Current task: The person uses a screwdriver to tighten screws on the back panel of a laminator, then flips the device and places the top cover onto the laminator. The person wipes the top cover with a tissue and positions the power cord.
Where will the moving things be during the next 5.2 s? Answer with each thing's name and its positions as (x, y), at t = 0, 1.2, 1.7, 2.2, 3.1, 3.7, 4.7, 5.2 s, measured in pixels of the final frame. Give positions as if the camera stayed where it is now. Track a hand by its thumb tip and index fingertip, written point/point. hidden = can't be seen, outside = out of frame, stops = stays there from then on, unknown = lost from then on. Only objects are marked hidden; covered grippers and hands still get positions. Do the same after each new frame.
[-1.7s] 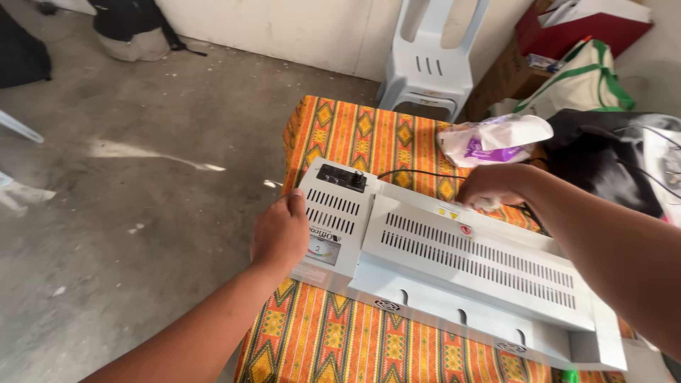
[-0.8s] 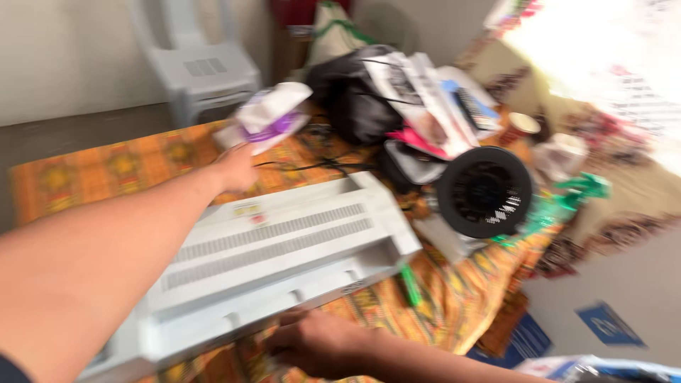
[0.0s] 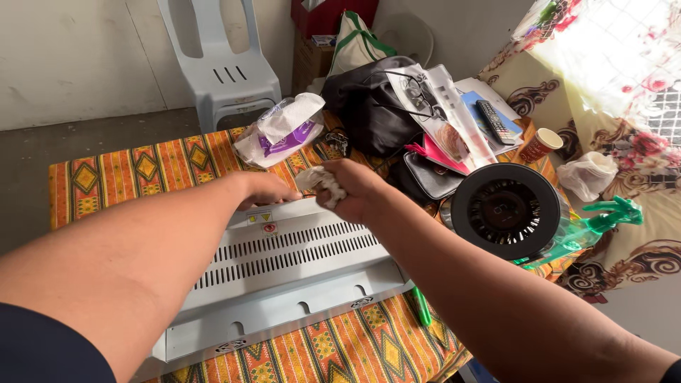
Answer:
black power cord: hidden (284, 170) (280, 169) (203, 84) (143, 267) (205, 277) (281, 359) (254, 337)
crumpled white tissue: (322, 185) (362, 114) (279, 239) (231, 172) (153, 204) (160, 180) hidden hidden
left hand: (299, 197)/(295, 207) (213, 193)/(219, 181) (303, 70)/(305, 95) outside (99, 180)/(106, 197) (107, 185)/(147, 212) outside outside
right hand: (321, 161)/(311, 171) (362, 104)/(360, 95) (255, 214)/(243, 218) (203, 161)/(200, 160) (33, 116)/(115, 173) (171, 157)/(126, 169) (346, 337)/(368, 352) (347, 306)/(361, 306)

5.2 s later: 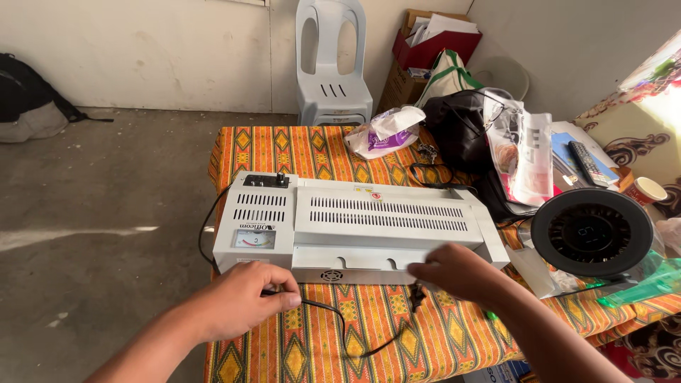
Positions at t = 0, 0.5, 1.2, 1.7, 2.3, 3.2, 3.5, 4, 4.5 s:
black power cord: (311, 302) (365, 341) (307, 327) (311, 332) (288, 321) (339, 312) (355, 297) (349, 289) (349, 289)
crumpled white tissue: hidden hidden (511, 227) (506, 217) (492, 216) (492, 216) (492, 216) hidden hidden
left hand: (300, 300)/(292, 300) (320, 279)/(323, 281) (287, 322)/(289, 318) (293, 327)/(292, 324) (348, 355)/(351, 339) (333, 312)/(328, 304) (350, 304)/(349, 292) (341, 193)/(331, 168) (376, 187)/(351, 145)
right hand: (413, 273)/(423, 281) (336, 256)/(330, 266) (521, 217)/(511, 212) (496, 225)/(500, 213) (521, 221)/(515, 221) (460, 304)/(452, 288) (473, 295)/(470, 284) (439, 206)/(447, 182) (402, 190)/(417, 162)

